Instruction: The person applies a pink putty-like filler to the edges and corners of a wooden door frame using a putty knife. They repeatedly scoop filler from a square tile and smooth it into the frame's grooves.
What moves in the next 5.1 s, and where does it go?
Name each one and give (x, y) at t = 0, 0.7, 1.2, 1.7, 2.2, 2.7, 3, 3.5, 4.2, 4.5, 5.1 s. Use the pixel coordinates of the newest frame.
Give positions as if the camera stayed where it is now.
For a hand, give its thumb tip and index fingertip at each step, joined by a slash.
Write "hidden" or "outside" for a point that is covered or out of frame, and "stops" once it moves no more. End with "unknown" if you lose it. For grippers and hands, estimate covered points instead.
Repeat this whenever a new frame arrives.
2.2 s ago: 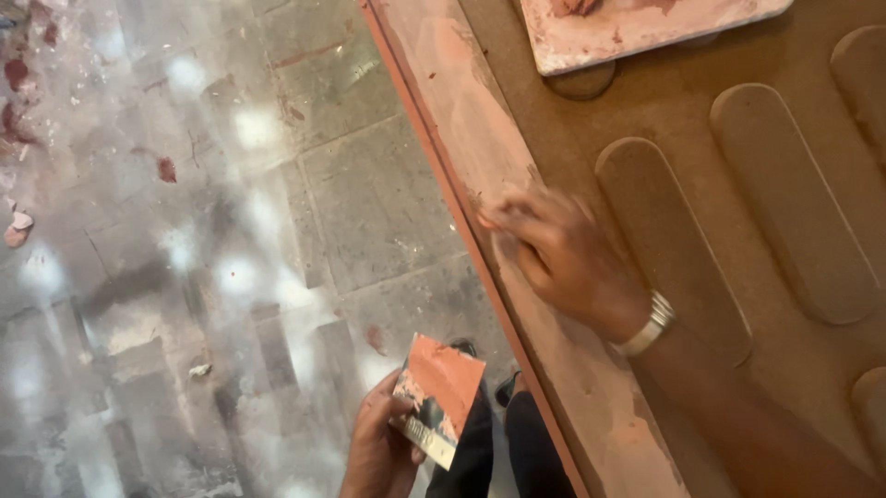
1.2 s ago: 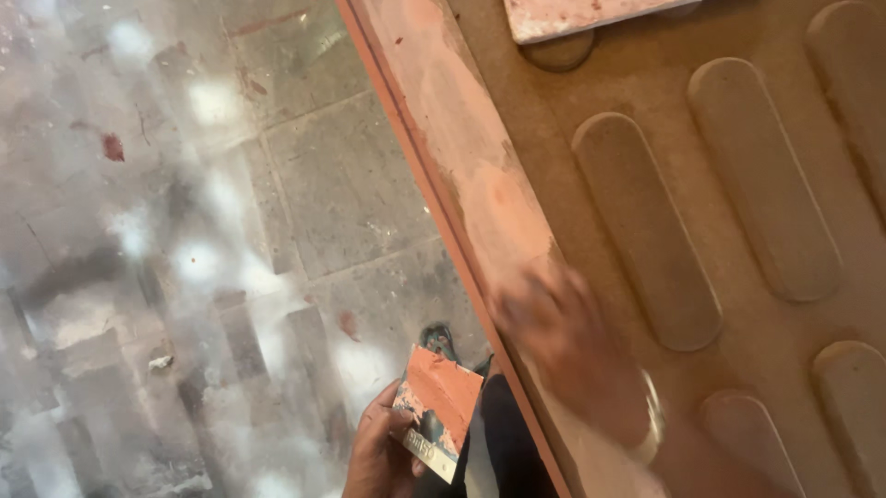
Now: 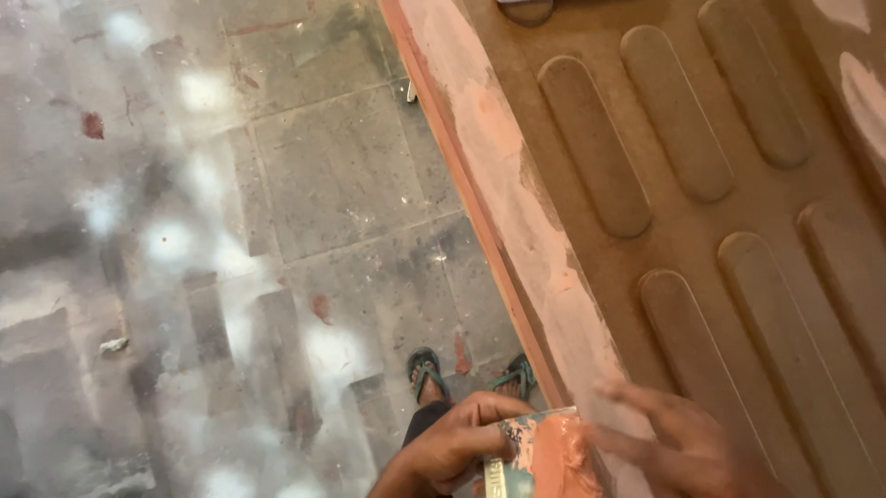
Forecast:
metal putty blade with pink filler: (540, 463) (545, 447) (527, 439) (497, 443) (507, 455) (498, 481) outside outside outside outside outside
left hand: (511, 447)/(530, 443) (516, 425)/(542, 409) (498, 417)/(525, 400) (460, 437)/(482, 417) (472, 452)/(492, 414) (466, 480)/(487, 448) outside/(565, 497) outside outside outside outside
right hand: (660, 452)/(603, 433) (634, 436)/(573, 389) (609, 461)/(561, 444) (518, 294)/(495, 280) (513, 329)/(499, 326) (556, 430)/(529, 400) outside outside (586, 396)/(555, 389) (597, 444)/(581, 433) outside

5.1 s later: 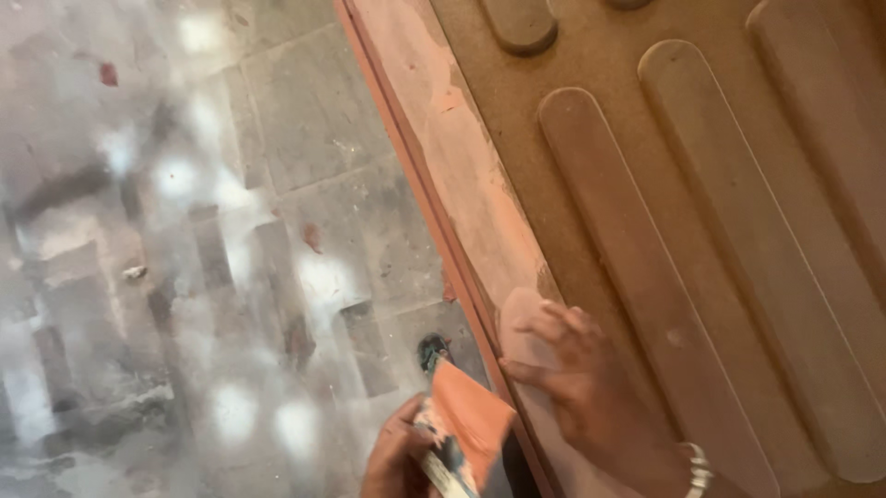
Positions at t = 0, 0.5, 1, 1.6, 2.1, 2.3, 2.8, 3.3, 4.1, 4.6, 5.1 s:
metal putty blade with pink filler: (462, 430) outside outside (513, 494) outside outside outside outside outside outside outside
left hand: (426, 430)/(457, 387) outside outside outside/(488, 444) outside/(455, 451) outside/(459, 461) outside/(495, 477) outside outside outside outside
right hand: (564, 383)/(510, 359) outside outside (535, 313)/(490, 291) (475, 374)/(456, 363) (430, 209)/(425, 203) (548, 451)/(499, 437) outside outside (459, 449)/(443, 447) (441, 354)/(436, 349)

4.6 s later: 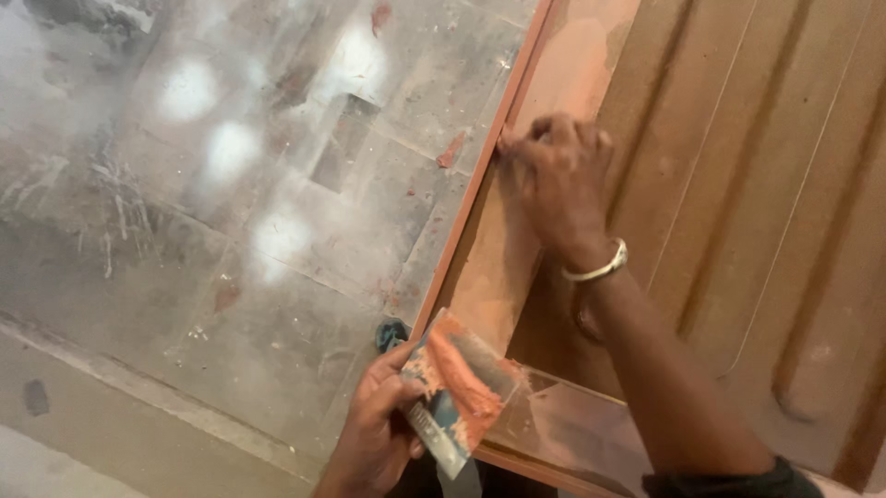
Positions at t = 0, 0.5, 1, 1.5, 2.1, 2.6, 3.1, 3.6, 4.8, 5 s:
metal putty blade with pink filler: (457, 391) (441, 407) (434, 430) outside outside outside outside outside outside outside
left hand: (416, 378)/(446, 335) (399, 405)/(428, 359) (394, 426)/(425, 382) outside/(512, 481) outside/(564, 482) outside outside outside outside/(378, 478) outside/(362, 488)
right hand: (514, 157)/(503, 148) (557, 86)/(555, 82) (442, 331)/(439, 305) outside outside outside/(648, 442) outside (453, 323)/(423, 280) (408, 344)/(408, 325) (392, 417)/(371, 390)

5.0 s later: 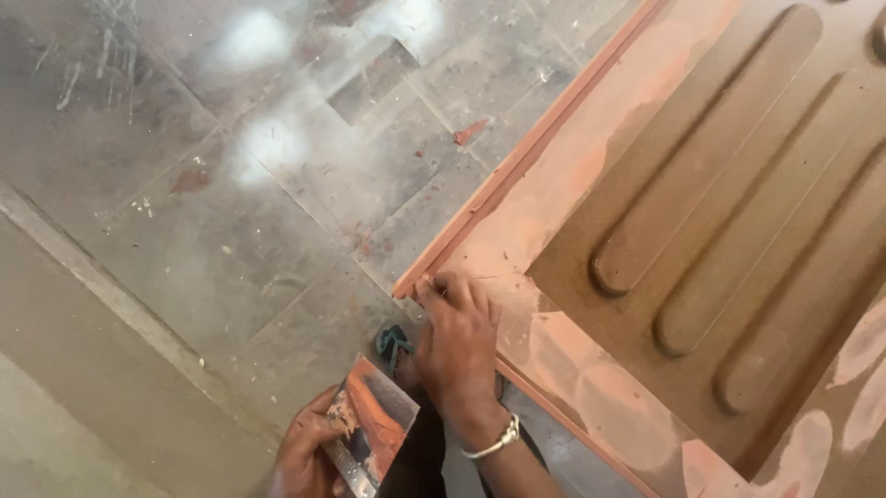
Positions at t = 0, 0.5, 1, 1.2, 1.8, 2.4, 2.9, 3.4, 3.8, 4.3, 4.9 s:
metal putty blade with pink filler: (371, 426) (457, 462) (398, 443) (382, 452) (405, 439) (427, 409) (455, 409) (482, 430) (388, 443) (377, 455) (373, 448)
left hand: (336, 419)/(369, 386) (425, 451)/(462, 416) (393, 437)/(421, 382) (361, 450)/(385, 400) (370, 437)/(395, 385) (393, 404)/(425, 364) (419, 398)/(460, 358) (433, 423)/(468, 372) (349, 447)/(379, 396) (339, 451)/(367, 390) (336, 447)/(364, 400)
right hand: (436, 316)/(421, 290) (544, 457)/(477, 423) (547, 376)/(505, 341) (513, 255)/(508, 225) (467, 233)/(471, 205) (437, 306)/(410, 298) (560, 360)/(463, 354) (516, 396)/(450, 370) (357, 319)/(362, 288) (434, 417)/(355, 399) (366, 333)/(342, 272)

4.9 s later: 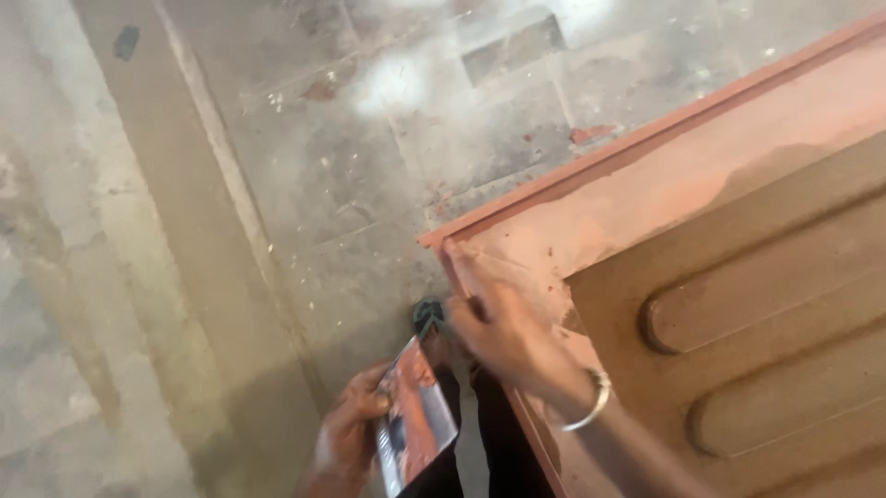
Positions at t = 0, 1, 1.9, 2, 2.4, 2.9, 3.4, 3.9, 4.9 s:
metal putty blade with pink filler: (413, 415) (482, 425) (413, 426) (422, 427) (430, 420) outside outside outside (458, 497)
left hand: (381, 400)/(417, 367) (449, 403)/(472, 381) (377, 419)/(416, 384) (386, 424)/(425, 391) (396, 410)/(431, 388) outside/(514, 485) outside outside/(494, 471) (422, 497)/(451, 455)
right hand: (455, 308)/(450, 243) (540, 469)/(492, 410) (497, 334)/(456, 309) (477, 277)/(444, 256) (536, 387)/(519, 369) outside outside (610, 491)/(578, 455) (484, 287)/(449, 281)

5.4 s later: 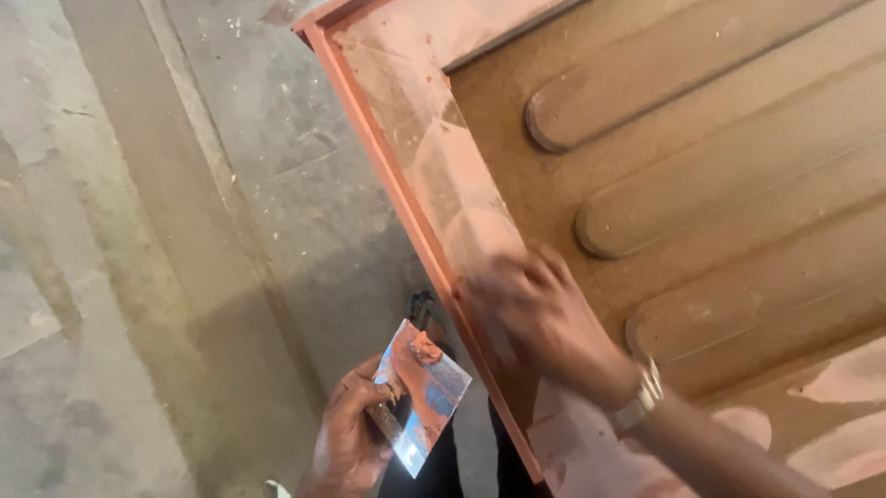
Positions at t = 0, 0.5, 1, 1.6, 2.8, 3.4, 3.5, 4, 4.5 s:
metal putty blade with pink filler: (418, 396) (417, 440) (436, 470) (464, 490) (538, 427) (412, 242) (424, 238) (412, 252) (409, 389)
left hand: (385, 386)/(417, 359) (388, 436)/(420, 403) (404, 463)/(435, 434) (430, 483)/(458, 460) (517, 408)/(553, 401) (389, 219)/(425, 206) (394, 210)/(431, 202) (391, 229)/(429, 219) (381, 370)/(418, 338)
right hand: (502, 335)/(470, 297) (541, 489)/(529, 465) (548, 485)/(521, 452) outside (616, 444)/(575, 395) (492, 179)/(468, 142) (485, 117)/(496, 68) (469, 89)/(454, 61) (543, 402)/(491, 351)

